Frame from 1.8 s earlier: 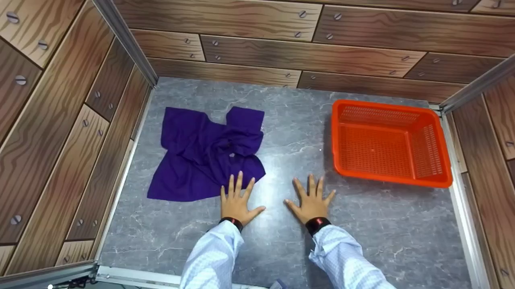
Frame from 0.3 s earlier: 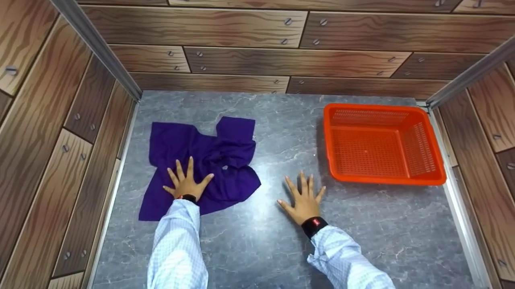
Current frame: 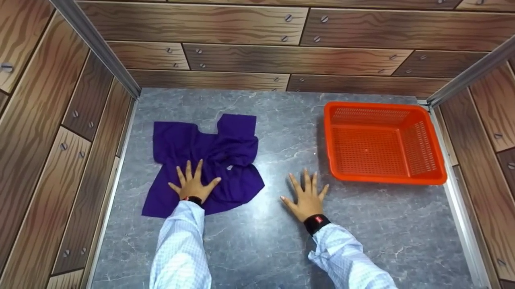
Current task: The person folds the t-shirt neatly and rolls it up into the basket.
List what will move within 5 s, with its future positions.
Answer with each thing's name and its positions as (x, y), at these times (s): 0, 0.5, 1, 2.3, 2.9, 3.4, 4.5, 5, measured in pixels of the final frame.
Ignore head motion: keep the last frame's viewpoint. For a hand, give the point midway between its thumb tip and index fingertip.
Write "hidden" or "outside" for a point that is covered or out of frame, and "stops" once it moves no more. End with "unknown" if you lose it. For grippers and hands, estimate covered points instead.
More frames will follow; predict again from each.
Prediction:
purple t-shirt: (204, 165) (217, 168) (233, 172) hidden (253, 176) hidden (264, 175) (263, 176)
left hand: (220, 172) (232, 178) (248, 183) unknown

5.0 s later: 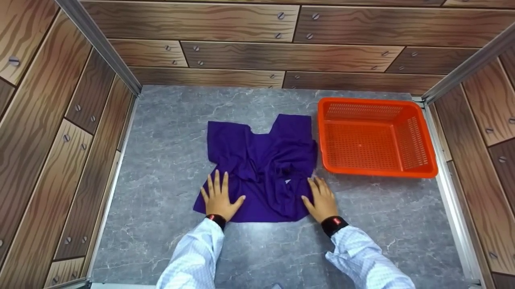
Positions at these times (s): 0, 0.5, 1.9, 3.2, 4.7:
purple t-shirt: (259, 169) (259, 169) (257, 173) (257, 178) (254, 181)
right hand: (311, 190) (308, 196) (299, 204) (330, 217) (300, 172)

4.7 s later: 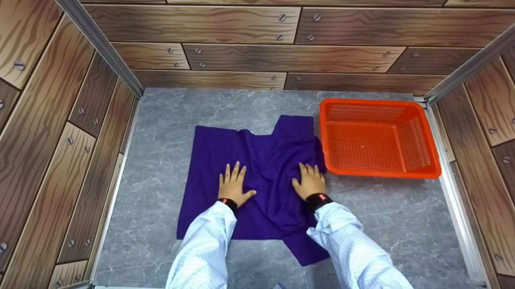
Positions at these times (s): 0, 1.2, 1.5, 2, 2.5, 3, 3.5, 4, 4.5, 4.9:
purple t-shirt: (257, 183) (251, 179) (250, 179) (248, 166) (249, 165) (250, 168) stops
left hand: (258, 182) (245, 188) (244, 200) (242, 186) (242, 187) (239, 200) (212, 197) (180, 215) (185, 223) (180, 228)
right hand: (302, 174) (292, 187) (287, 204) (284, 189) (289, 197) (296, 199) (313, 197) (329, 217) (316, 243) (314, 247)

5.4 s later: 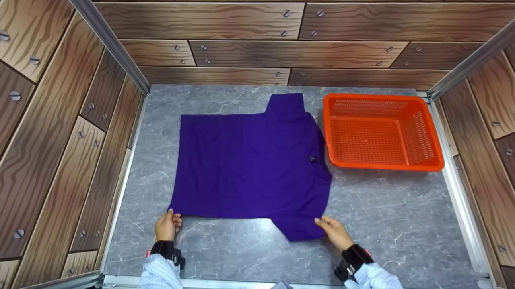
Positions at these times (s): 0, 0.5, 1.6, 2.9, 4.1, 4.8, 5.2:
purple t-shirt: (253, 165) (253, 157) (253, 151) (254, 162) (255, 171) (254, 187) (255, 191)
left hand: (187, 214) (189, 187) (206, 173) (221, 191) (226, 179) (224, 195) (224, 197)
right hand: (321, 224) (322, 182) (310, 153) (303, 188) (305, 177) (305, 194) (307, 195)

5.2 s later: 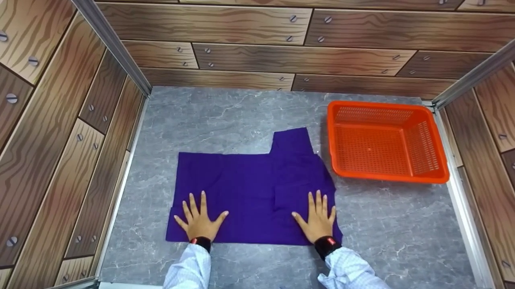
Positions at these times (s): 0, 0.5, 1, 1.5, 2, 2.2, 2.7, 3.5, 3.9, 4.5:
purple t-shirt: (255, 197) (256, 198) (256, 198) (255, 198) (255, 198) (254, 198) (254, 199) (254, 208) stops
left hand: (224, 203) (207, 169) (198, 163) (199, 163) (200, 162) (197, 162) (193, 171) (188, 186) (192, 197) (190, 184)
right hand: (309, 203) (317, 156) (321, 156) (315, 154) (317, 152) (316, 154) (316, 159) (327, 192) (320, 219) (329, 186)

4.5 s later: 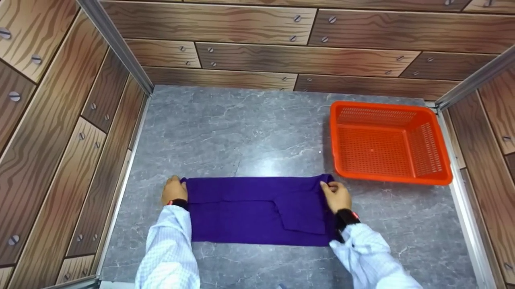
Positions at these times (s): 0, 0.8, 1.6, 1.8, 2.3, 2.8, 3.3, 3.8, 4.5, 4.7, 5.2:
purple t-shirt: (257, 210) (256, 206) (257, 207) (257, 208) (256, 207) (256, 207) (256, 207) (249, 199) (246, 188) stops
left hand: (192, 184) (187, 173) (190, 185) (191, 186) (215, 186) (226, 193) (238, 199) (230, 198) (230, 197) (232, 199) (242, 197)
right hand: (331, 186) (334, 187) (328, 206) (329, 202) (296, 224) (293, 226) (293, 225) (288, 212) (287, 191) (287, 186) (271, 200)

